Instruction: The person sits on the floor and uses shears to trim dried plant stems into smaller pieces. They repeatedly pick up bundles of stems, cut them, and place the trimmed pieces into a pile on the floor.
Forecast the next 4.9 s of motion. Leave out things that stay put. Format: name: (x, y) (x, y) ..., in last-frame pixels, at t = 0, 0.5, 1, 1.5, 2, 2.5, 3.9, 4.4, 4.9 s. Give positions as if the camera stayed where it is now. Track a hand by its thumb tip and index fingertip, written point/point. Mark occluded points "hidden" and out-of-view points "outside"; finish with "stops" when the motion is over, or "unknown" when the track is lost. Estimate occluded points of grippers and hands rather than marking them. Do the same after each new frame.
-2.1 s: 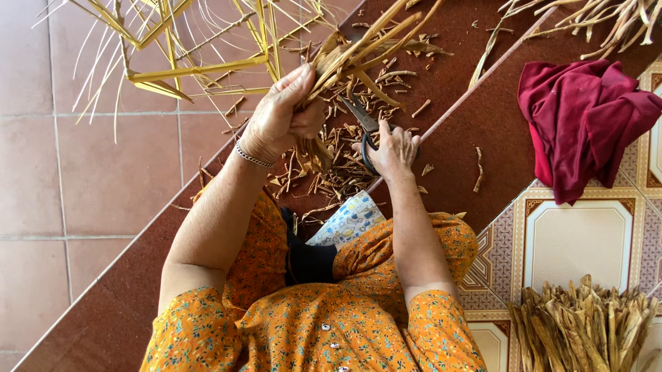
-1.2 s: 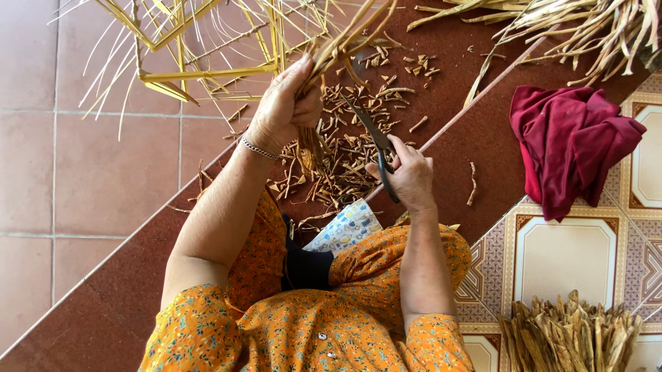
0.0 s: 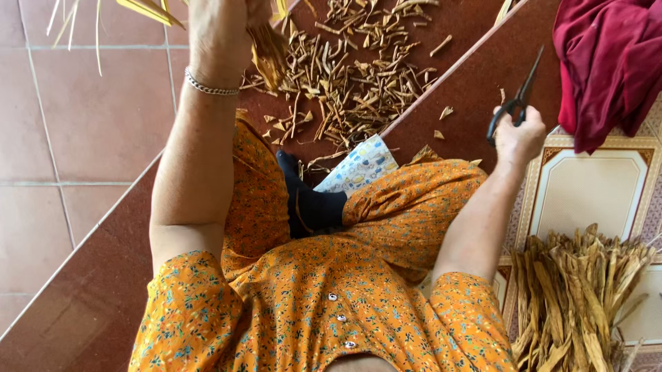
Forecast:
black-handled shears: (516, 103) (492, 112) (526, 123) stops
small bunch of loose dried stems: (264, 41) (294, 43) outside outside (541, 321) (538, 307) hidden hidden hidden
maroon cloth: (610, 62) (610, 62) (610, 62) (610, 62) (610, 62) (610, 62) (610, 62) (610, 62) (578, 12)
left hand: outside/(251, 9) outside outside/(415, 5) (386, 41)/(396, 20) (366, 36)/(377, 20) (298, 8)/(300, 7) outside (475, 135)/(507, 130) (516, 55)/(529, 52)
right hand: (498, 107)/(514, 110) (468, 114)/(496, 101) (343, 84)/(351, 64) outside (560, 341)/(552, 338) (540, 322)/(515, 323) (493, 261)/(544, 269) (466, 204)/(478, 205) (495, 185)/(500, 187)

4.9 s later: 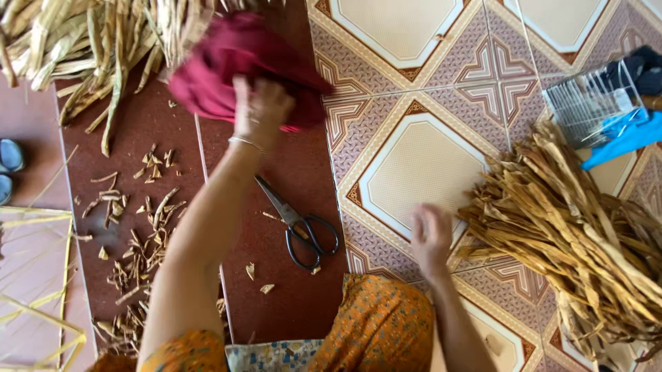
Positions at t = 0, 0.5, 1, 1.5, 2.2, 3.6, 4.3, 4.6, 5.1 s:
maroon cloth: (246, 74) (230, 71) (144, 158) stops
tied bundles of dried stems: hidden hidden hidden outside outside (355, 77) (268, 135) (219, 205) (224, 208)
partly woven rectangular basket: hidden hidden hidden outside outside outside (512, 8) (436, 74) (239, 224)
left hand: (280, 115)/(283, 100) (329, 114)/(318, 82) (347, 74)/(336, 63) unknown
right hand: (410, 215)/(416, 209) (410, 95)/(432, 84) (421, 60)/(444, 47) (393, 91)/(416, 80) (386, 106)/(411, 89) outside outside (510, 56)/outside (245, 308)/(193, 312)

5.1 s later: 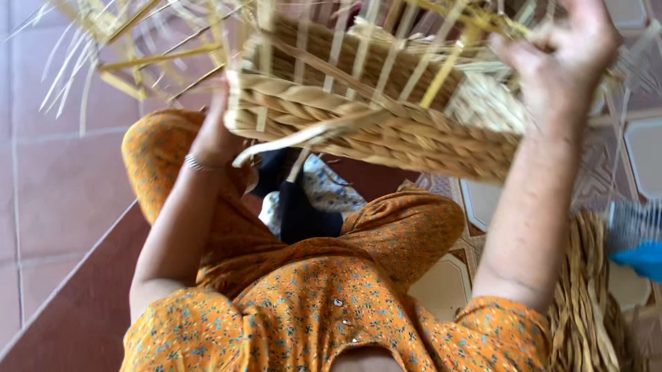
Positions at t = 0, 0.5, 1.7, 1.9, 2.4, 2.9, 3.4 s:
partly woven rectangular basket: (383, 98) (245, 114) (237, 147) (248, 150) (263, 169) (276, 179) (283, 181)
left hand: (225, 83)/(265, 72) outside/(68, 130) (96, 220)/(141, 195) (139, 219)/(172, 203) (180, 228)/(161, 221) (181, 226)/(157, 217) (203, 230)/(195, 237)
right hand: (509, 44)/outside (286, 8)/outside (224, 71)/(210, 37) (229, 84)/(213, 56) (231, 117)/(208, 78) (220, 192)/(220, 184) (225, 187)/(229, 184)

